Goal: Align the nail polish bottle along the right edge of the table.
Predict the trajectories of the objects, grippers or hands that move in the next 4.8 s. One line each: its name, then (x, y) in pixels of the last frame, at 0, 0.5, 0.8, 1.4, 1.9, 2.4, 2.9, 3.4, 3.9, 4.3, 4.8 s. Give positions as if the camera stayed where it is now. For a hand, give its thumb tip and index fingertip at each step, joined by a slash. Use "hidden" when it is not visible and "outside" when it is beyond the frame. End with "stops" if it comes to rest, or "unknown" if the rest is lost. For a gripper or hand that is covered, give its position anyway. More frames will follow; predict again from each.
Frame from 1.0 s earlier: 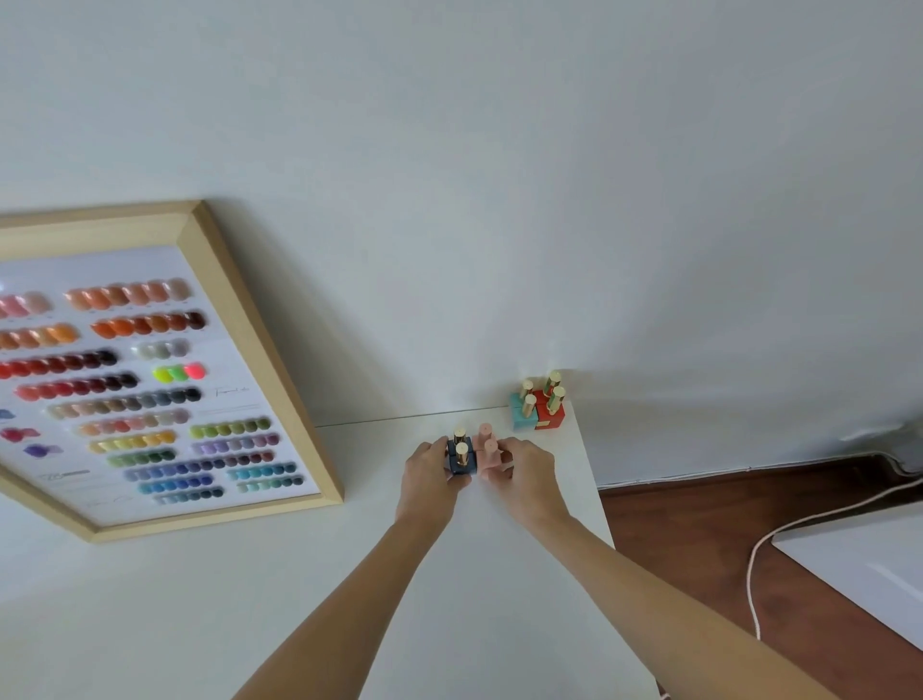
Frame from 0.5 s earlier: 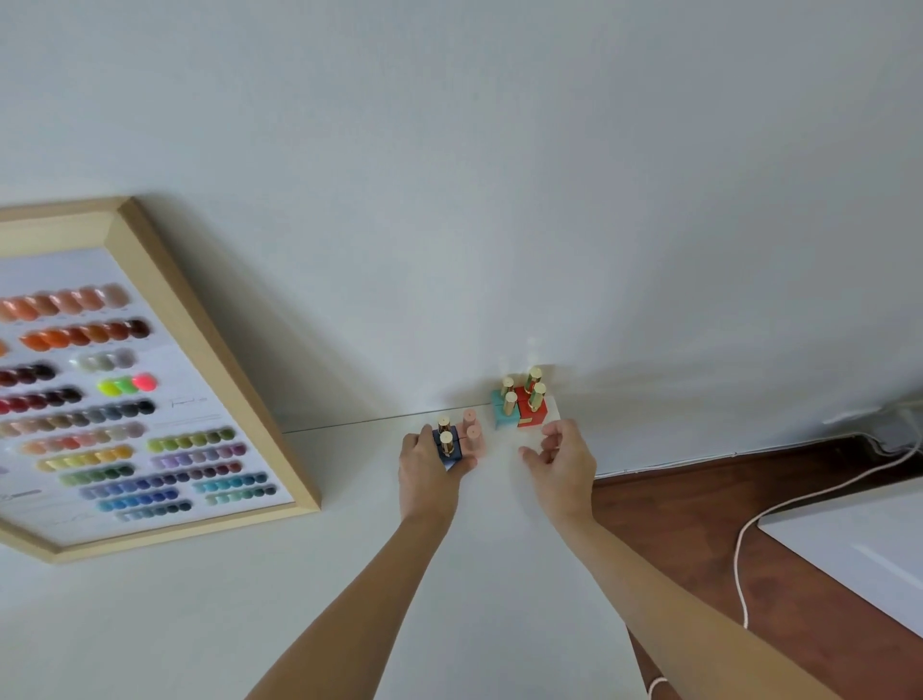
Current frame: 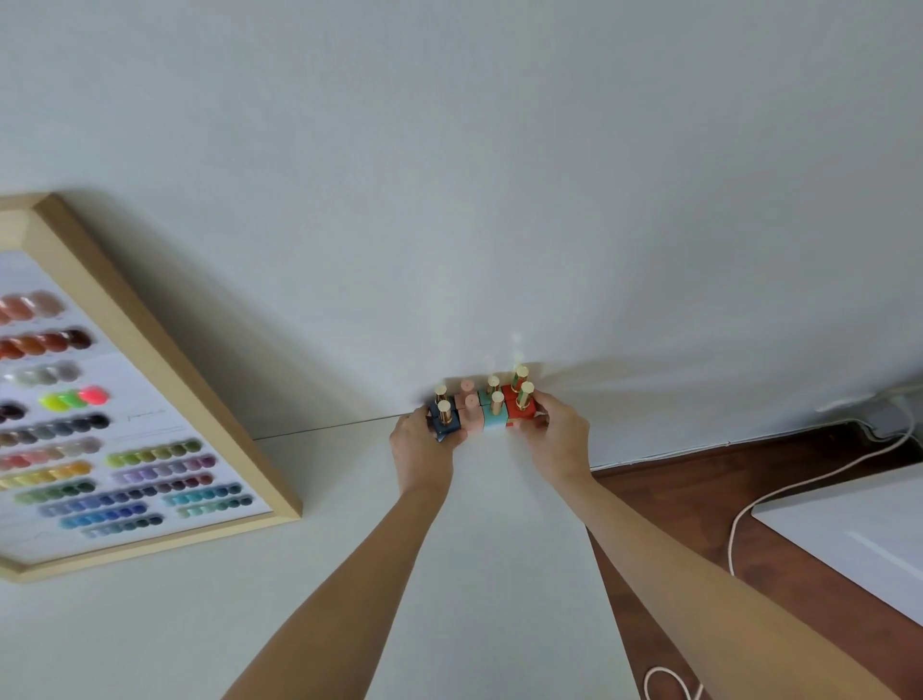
pair of dusty red nail polish bottles: hidden hidden outside outside outside (451, 667) (398, 462) (419, 422) (421, 418) stops
left hand: (460, 434)/(445, 425) (458, 449)/(424, 416) (472, 538)/(450, 496) outside outside (442, 679)/(463, 690) (387, 464)/(400, 461) (410, 426)/(419, 414) (424, 438)/(406, 411) (425, 440)/(405, 411) (381, 597)/(369, 555)
right hand: (520, 420)/(518, 395) (526, 433)/(524, 415) (559, 525)/(559, 488) outside outside (515, 687)/(518, 612) (501, 687)/(511, 613) (502, 682)/(513, 609) (502, 682)/(513, 609) (502, 684)/(514, 608) (508, 696)/(515, 621)

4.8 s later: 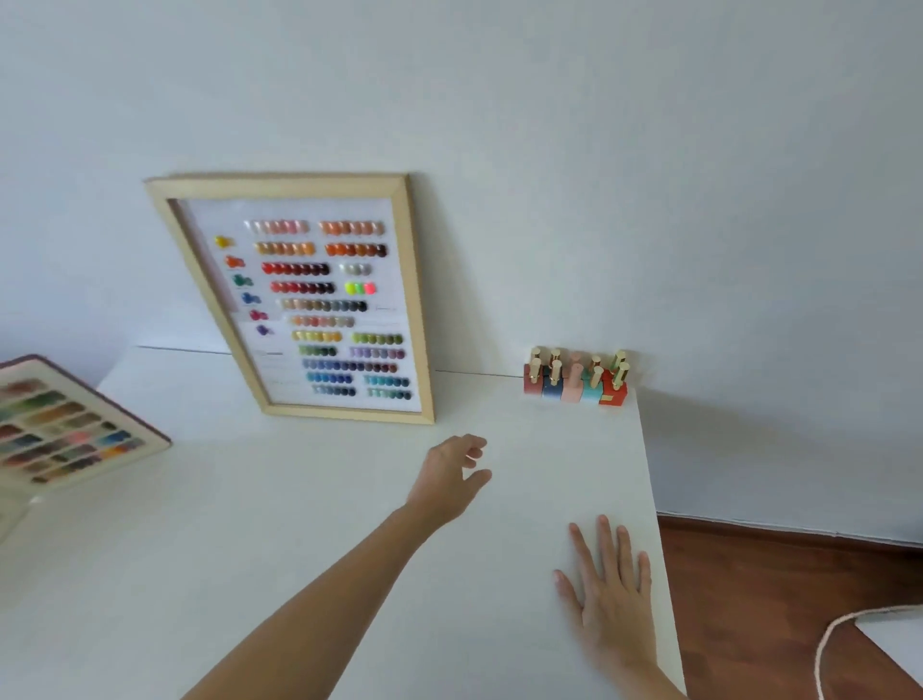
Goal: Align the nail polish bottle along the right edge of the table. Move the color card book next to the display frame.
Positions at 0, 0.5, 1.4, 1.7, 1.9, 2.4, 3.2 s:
color card book: (43, 433) (43, 433) (93, 451) (99, 461) (125, 444) (213, 361) (223, 353)
left hand: (487, 471)/(482, 445) (138, 542)/(138, 507) outside outside outside outside outside
right hand: (565, 565)/(576, 535) (455, 523)/(468, 484) outside (2, 379)/outside (45, 354)/(10, 356) (135, 276)/(120, 278) (128, 281)/(106, 265)

